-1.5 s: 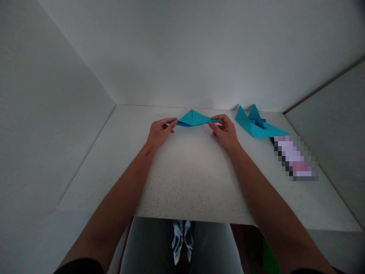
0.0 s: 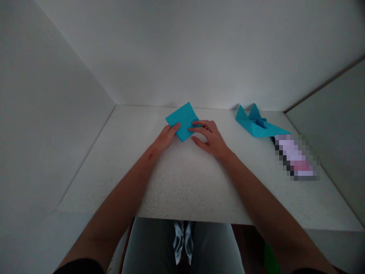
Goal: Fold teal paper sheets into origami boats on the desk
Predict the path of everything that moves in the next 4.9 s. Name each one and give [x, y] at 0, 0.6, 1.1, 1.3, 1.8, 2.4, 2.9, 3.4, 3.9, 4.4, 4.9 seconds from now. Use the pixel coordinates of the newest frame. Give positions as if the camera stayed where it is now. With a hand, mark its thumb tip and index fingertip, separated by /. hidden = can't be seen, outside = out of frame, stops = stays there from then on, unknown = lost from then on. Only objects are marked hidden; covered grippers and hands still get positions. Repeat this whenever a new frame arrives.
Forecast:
teal paper sheet / origami boat: [184, 121] [186, 121] [190, 121] [190, 121] [190, 120] [190, 122] [189, 122] [190, 126] [191, 125] [194, 122] [190, 118]
left hand: [181, 122]/[183, 126] [179, 120]/[175, 112] [178, 127]/[181, 119] [177, 126]/[183, 120] [180, 129]/[185, 120] [178, 120]/[175, 120] [181, 124]/[179, 117] [180, 121]/[178, 125] [178, 120]/[176, 116] [185, 130]/[182, 121] [183, 125]/[181, 124]
right hand: [193, 137]/[188, 131] [197, 133]/[194, 121] [198, 132]/[198, 118] [200, 131]/[199, 118] [199, 131]/[199, 119] [203, 125]/[204, 121] [200, 128]/[201, 119] [203, 124]/[204, 124] [206, 122]/[204, 121] stops

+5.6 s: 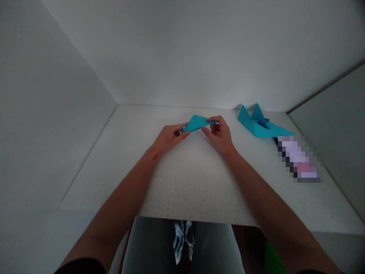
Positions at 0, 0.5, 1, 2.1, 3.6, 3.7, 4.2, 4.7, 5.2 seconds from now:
teal paper sheet / origami boat: [198, 123] [199, 124] [194, 127] [193, 135] [187, 122] [185, 123] [185, 126] [250, 132] [254, 134]
left hand: [189, 133]/[190, 125] [190, 136]/[193, 128] [190, 133]/[190, 129] [190, 127]/[188, 134] [168, 111]/[169, 120] [167, 110]/[169, 120] [162, 108]/[169, 118] [167, 111]/[175, 121] [166, 111]/[175, 121]
right hand: [201, 128]/[208, 122] [202, 131]/[209, 117] [199, 134]/[196, 128] [199, 131]/[201, 135] [202, 127]/[204, 119] [201, 128]/[201, 123] [199, 133]/[198, 133] [261, 140]/[267, 139] [280, 141]/[281, 138]

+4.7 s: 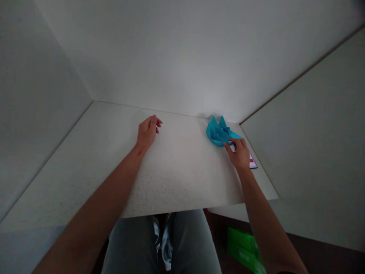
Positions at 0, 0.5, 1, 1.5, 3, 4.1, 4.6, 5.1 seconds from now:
teal paper sheet / origami boat: [219, 135] [221, 137] [219, 135] [175, 134] [176, 129] [168, 130] [178, 134] [177, 132]
left hand: [156, 113]/[160, 123] [154, 113]/[160, 123] [154, 114]/[160, 124] [146, 111]/[159, 118] [171, 125]/[169, 119] [166, 129]/[163, 120] [168, 135]/[171, 124] [167, 131]/[170, 120]
right hand: [226, 142]/[229, 141] [237, 143]/[237, 141] [224, 142]/[226, 139] [189, 134]/[185, 134] [188, 125]/[185, 130] [174, 141]/[180, 120] [174, 140]/[179, 121] [181, 130]/[181, 120]

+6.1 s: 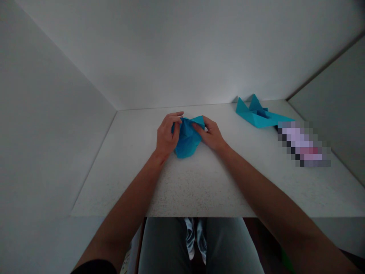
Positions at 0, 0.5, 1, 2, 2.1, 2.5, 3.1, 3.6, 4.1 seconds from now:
teal paper sheet / origami boat: [188, 136] [188, 132] [187, 131] [196, 114] [198, 112] [179, 105] [186, 125] [189, 161] [189, 161]
teal paper sheet / origami boat: [257, 117] [257, 117] [257, 117] [257, 117] [257, 117] [257, 117] [257, 117] [252, 112] [190, 124]
left hand: [179, 121]/[182, 121] [184, 121]/[181, 124] [157, 112]/[160, 118] [180, 118]/[176, 119] [181, 119]/[179, 122] [160, 112]/[159, 115] [148, 112]/[147, 113] [146, 115]/[147, 114] [181, 126]/[180, 120]
right hand: [192, 125]/[191, 126] [194, 123]/[193, 124] [204, 114]/[201, 115] [221, 106]/[216, 101] [222, 106]/[215, 100] [204, 117]/[201, 115] [219, 118]/[224, 120] [245, 113]/[250, 110] [202, 131]/[195, 133]

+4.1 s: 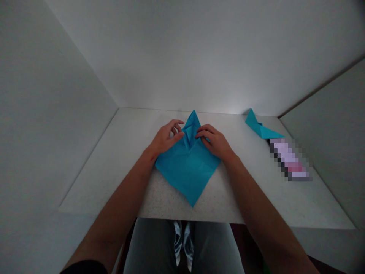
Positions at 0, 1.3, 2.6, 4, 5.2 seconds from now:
teal paper sheet / origami boat: [192, 130] [194, 134] [195, 135] [200, 132] [196, 132]
left hand: [183, 131]/[182, 125] [187, 136]/[191, 127] [185, 124]/[184, 122] [186, 136]/[186, 124] [181, 128]/[176, 130]
right hand: [202, 137]/[195, 139] [198, 128]/[201, 135] [214, 124]/[216, 131] [221, 118]/[209, 115] [201, 131]/[203, 125]

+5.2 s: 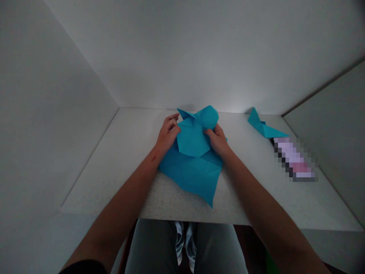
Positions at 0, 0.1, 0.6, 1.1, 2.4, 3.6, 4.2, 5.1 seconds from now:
teal paper sheet / origami boat: [197, 131] [198, 132] [197, 133] [193, 121] [196, 159] [194, 162] stops
teal paper sheet / origami boat: [263, 128] [263, 128] [263, 128] [263, 128] [263, 128] [255, 119] [193, 123] [192, 136]
left hand: [182, 127]/[177, 129] [185, 129]/[178, 124] [192, 132]/[187, 118] [175, 116]/[171, 112] [141, 108]/[149, 118] [186, 133]/[184, 134] [184, 128]/[181, 119] [188, 126]/[183, 127]
right hand: [203, 130]/[205, 124] [204, 131]/[204, 127] [203, 133]/[202, 129] [211, 123]/[208, 123] [209, 134]/[208, 132] [240, 127]/[243, 123] [206, 137]/[199, 139] [194, 136]/[197, 132]

